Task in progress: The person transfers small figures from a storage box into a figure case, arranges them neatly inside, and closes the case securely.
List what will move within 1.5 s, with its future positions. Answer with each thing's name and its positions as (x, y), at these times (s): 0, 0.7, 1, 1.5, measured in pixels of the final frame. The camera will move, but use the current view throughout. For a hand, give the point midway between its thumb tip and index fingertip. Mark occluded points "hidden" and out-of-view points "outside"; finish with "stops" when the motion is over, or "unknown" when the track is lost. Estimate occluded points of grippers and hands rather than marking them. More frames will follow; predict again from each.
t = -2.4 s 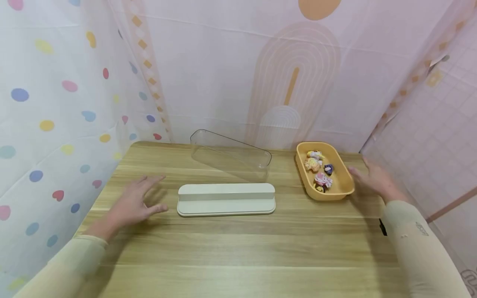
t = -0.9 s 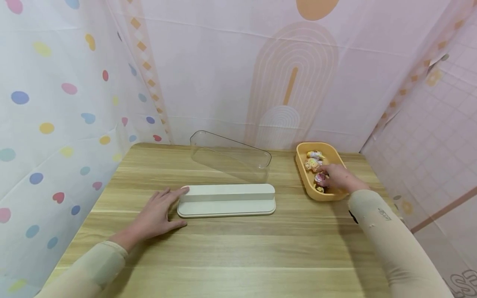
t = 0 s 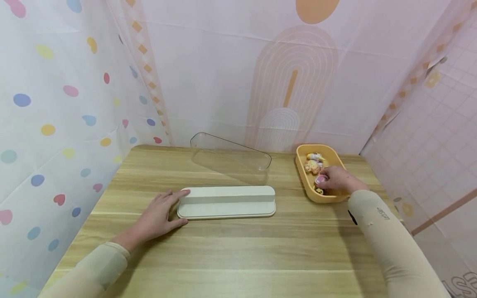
pink and white figure: (321, 180) (323, 172) (323, 171) (313, 162)
right hand: (306, 183) (306, 175) (307, 173) (295, 163)

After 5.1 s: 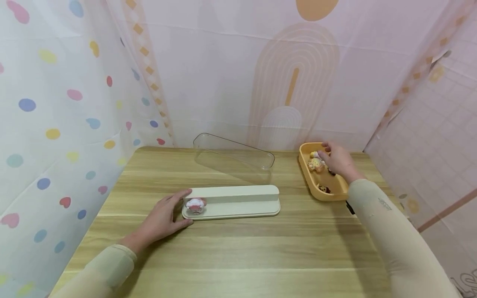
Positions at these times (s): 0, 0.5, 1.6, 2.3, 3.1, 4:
right hand: (308, 149) (297, 164) (306, 168) (303, 169) (308, 166) (299, 159)

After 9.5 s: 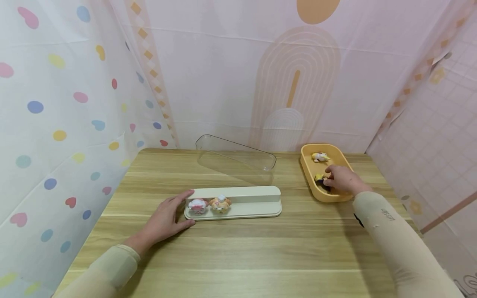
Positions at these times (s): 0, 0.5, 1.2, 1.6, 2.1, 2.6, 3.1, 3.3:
dark purple and yellow figure with pointed ears: (323, 182) (322, 180) (322, 172) (319, 170) (320, 169) (336, 161) (329, 158) (316, 157)
right hand: (313, 177) (311, 180) (306, 170) (302, 169) (304, 169) (320, 160) (313, 158) (301, 158)

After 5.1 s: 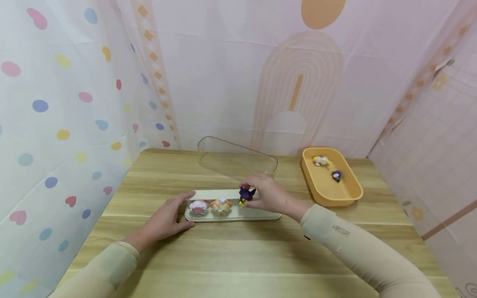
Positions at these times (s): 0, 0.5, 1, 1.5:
dark purple and yellow figure with pointed ears: (246, 195) (240, 203) stops
right hand: (232, 196) (226, 204) (226, 202) (229, 200)

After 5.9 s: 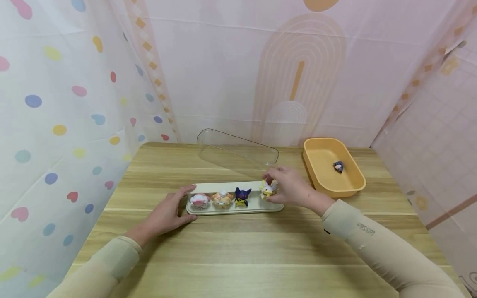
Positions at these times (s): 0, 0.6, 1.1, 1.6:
white and yellow figure: (267, 190) (259, 197) stops
right hand: (253, 188) (246, 196) (244, 193) (290, 156)

